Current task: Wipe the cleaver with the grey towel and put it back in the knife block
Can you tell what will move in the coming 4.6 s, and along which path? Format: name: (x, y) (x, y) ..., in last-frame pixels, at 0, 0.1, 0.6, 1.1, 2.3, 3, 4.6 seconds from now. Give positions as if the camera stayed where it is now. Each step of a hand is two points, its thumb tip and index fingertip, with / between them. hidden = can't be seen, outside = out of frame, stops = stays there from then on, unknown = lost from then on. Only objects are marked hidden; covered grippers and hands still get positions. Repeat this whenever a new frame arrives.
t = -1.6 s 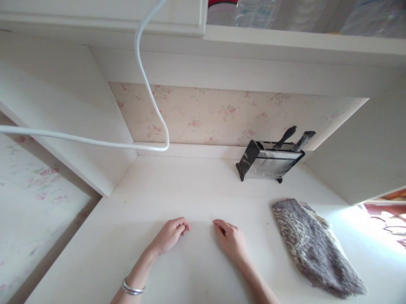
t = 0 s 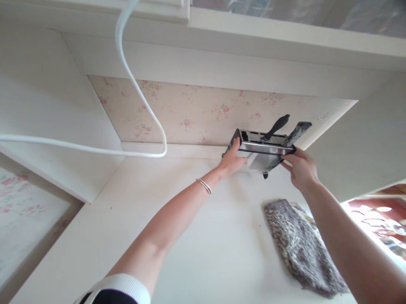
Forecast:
metal knife block with black frame: (260, 155) (255, 150) (208, 157) (203, 162) stops
honing steel with black handle: (274, 129) (267, 122) (214, 131) (207, 137) (205, 104) (124, 145) (100, 245)
steel cleaver: (296, 135) (289, 129) (234, 138) (223, 142) (226, 143) (226, 143) (236, 140)
right hand: (283, 156)/(285, 149) (276, 153)/(279, 144) (230, 163)/(228, 149) (223, 167)/(222, 152) (209, 230)/(203, 228) (211, 218)/(208, 213) (234, 148)/(243, 124)

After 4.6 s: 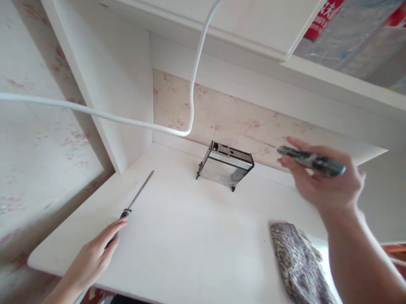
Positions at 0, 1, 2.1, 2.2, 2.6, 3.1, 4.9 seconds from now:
metal knife block with black frame: (225, 166) (225, 166) (225, 166) (225, 166) (225, 166) (225, 166) (191, 150)
steel cleaver: (289, 153) (156, 214) stops
left hand: (120, 239)/(127, 222) (118, 232)/(122, 223) (129, 233)/(133, 226) (138, 235)/(144, 229) (200, 252)/(206, 246) (200, 251)/(203, 249) (174, 135)/(176, 133)
right hand: (285, 159)/(303, 142) (147, 241)/(144, 242) (183, 258)/(172, 241) (188, 258)/(179, 246) (205, 242)/(199, 237) (201, 243)/(195, 242) unknown

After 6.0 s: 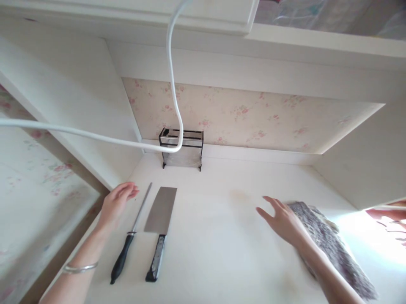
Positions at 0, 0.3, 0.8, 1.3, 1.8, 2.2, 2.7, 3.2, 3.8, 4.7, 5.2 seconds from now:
grey patterned towel: (331, 245) (320, 245) (230, 242) (190, 237) stops
right hand: (259, 209)/(262, 198) (296, 232)/(301, 223) (217, 221)/(214, 210) (174, 221)/(174, 212) (186, 232)/(181, 223) (240, 220)/(243, 234) (227, 221)/(230, 233) stops

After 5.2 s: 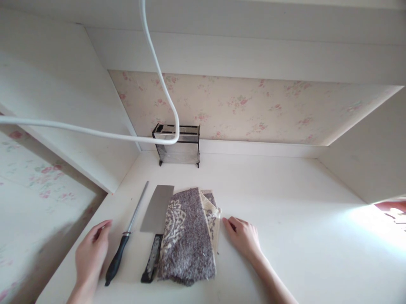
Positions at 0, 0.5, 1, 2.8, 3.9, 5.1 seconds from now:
metal knife block with black frame: (178, 145) (178, 145) (178, 145) (234, 149) stops
grey patterned towel: (188, 236) (188, 236) (188, 236) (188, 236) (191, 233) (218, 229)
left hand: (108, 224)/(110, 222) (108, 224)/(109, 222) (134, 185)/(133, 179) unknown
right hand: (226, 219)/(230, 231) (228, 219)/(230, 232) (225, 198)/(221, 193) (256, 153)/(256, 139) (199, 217)/(201, 212) (241, 232)/(238, 216)

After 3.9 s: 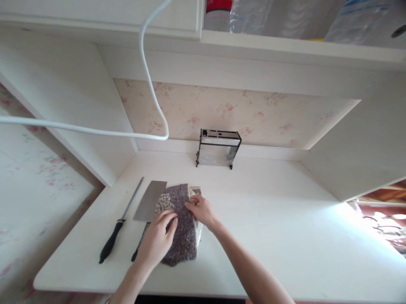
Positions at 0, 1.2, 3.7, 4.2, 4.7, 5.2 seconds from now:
steel cleaver: (147, 213) (147, 213) (210, 205) (201, 218) (204, 229) (197, 207)
grey patterned towel: (180, 222) (204, 219) (211, 228) (211, 213) (256, 186) (231, 213)
left hand: (178, 219)/(180, 216) (200, 213)/(201, 207) (202, 255)/(204, 238) (195, 260)/(200, 244) (190, 278)/(194, 263) (177, 232)/(188, 241)
right hand: (187, 206)/(189, 203) (222, 219)/(221, 205) (210, 226)/(208, 217) (211, 206)/(209, 204) (259, 182)/(254, 179) (246, 203)/(228, 205)

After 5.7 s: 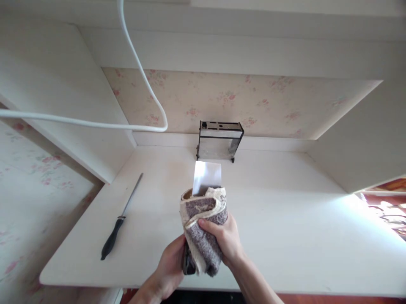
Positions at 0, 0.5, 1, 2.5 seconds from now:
steel cleaver: (206, 184) (215, 185) (204, 227) (214, 176)
grey patterned towel: (204, 226) (214, 223) (224, 196) (206, 219)
left hand: (189, 230)/(197, 244) (189, 228)/(193, 250) (189, 230)/(198, 250) (187, 221)/(195, 235)
right hand: (201, 220)/(206, 204) (214, 217)/(217, 206) (225, 187)/(226, 183) (205, 212)/(207, 203)

